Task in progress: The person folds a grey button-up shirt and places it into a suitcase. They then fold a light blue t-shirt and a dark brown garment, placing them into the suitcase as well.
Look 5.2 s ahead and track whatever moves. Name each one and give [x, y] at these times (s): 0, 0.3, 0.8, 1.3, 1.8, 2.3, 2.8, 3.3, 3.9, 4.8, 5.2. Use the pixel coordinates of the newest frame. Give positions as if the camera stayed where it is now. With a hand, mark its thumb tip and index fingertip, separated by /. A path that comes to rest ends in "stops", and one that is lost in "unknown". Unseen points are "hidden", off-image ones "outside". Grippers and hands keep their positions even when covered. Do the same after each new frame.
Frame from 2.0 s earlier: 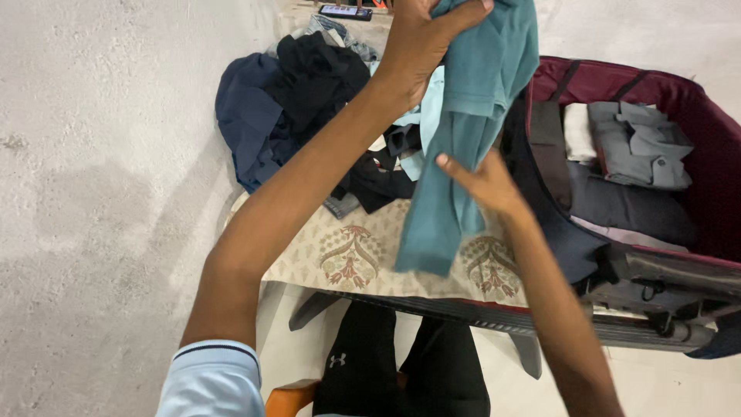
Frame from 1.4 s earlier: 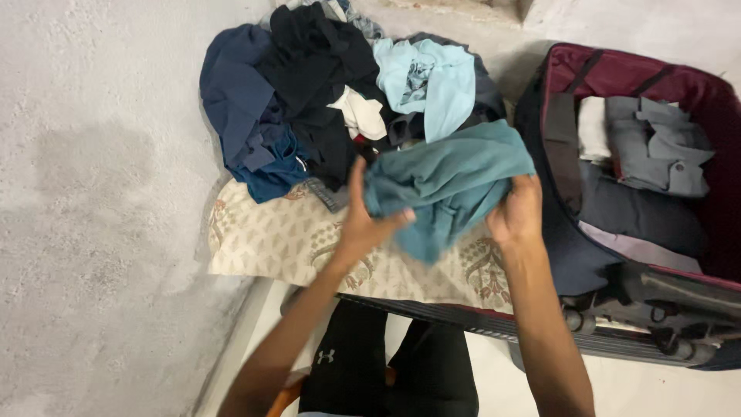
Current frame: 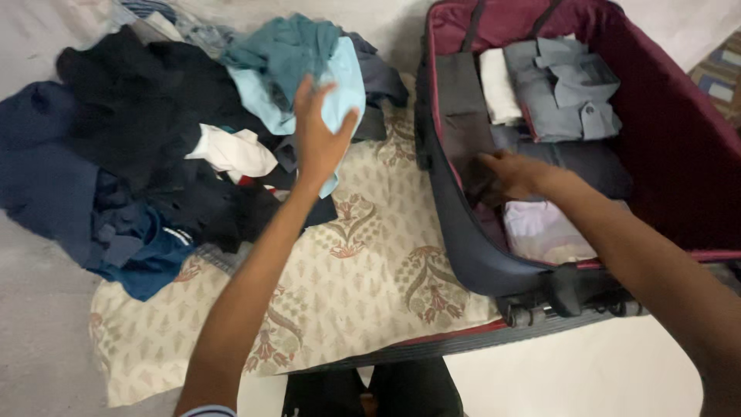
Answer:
dark brown drawstring pants: [469, 153] [461, 158] [488, 129] [484, 147] [345, 272] [325, 295] [325, 310] [301, 315] [327, 302] [299, 296] [274, 300]
left hand: [355, 113]/[332, 84] [406, 193]/[406, 181] [373, 277]/[375, 263] [327, 337]/[313, 293] [277, 336]/[264, 286] [278, 252]/[286, 253] [284, 276]/[290, 262] [222, 282]/[233, 267] [320, 315]/[294, 294] [218, 316]/[201, 304] [377, 343]/[361, 298]
right hand: [492, 200]/[482, 156] [482, 184]/[466, 161] [518, 113]/[523, 88] [542, 126]/[561, 120] [387, 211]/[394, 218] [361, 287]/[342, 264] [390, 269]/[356, 276] [384, 293]/[371, 288] [383, 291]/[386, 274] [400, 283]/[398, 272] [402, 284]/[393, 270]

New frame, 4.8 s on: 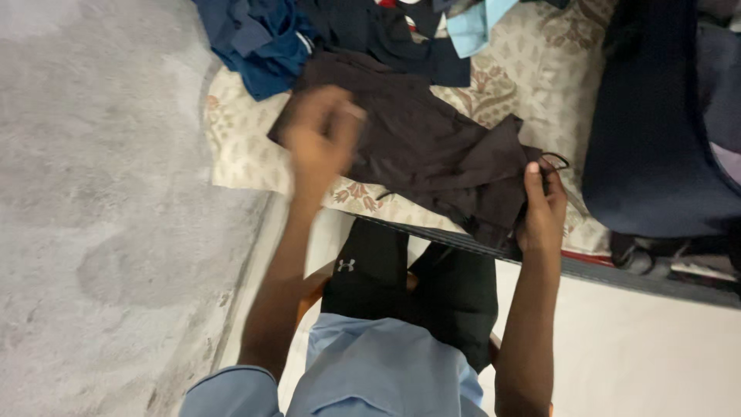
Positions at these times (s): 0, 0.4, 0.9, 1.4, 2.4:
dark brown drawstring pants: [411, 145] [393, 134] [391, 125] [379, 121] [385, 117]
left hand: [353, 115]/[341, 96] [487, 214]/[492, 162] [442, 139]/[442, 127] [219, 10]/[216, 35] [468, 200]/[487, 139]
right hand: [534, 167]/[531, 159] [539, 169]/[529, 154] [524, 176]/[528, 157] [521, 171]/[528, 152] [527, 171]/[540, 128]

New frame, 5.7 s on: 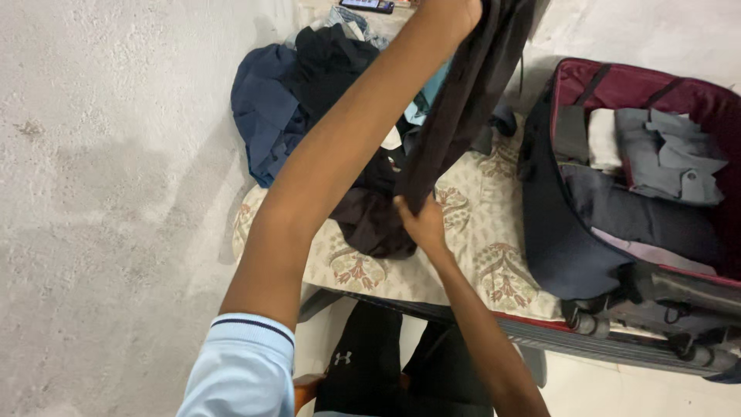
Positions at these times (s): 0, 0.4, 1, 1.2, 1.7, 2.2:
dark brown drawstring pants: [446, 122] [452, 148] [484, 194] [484, 175] [438, 168] [431, 180]
right hand: [398, 200]/[411, 187] [511, 160]/[499, 148] [520, 162]/[505, 148] [518, 159]/[511, 137] [553, 163]/[561, 150] [563, 232]/[569, 223]

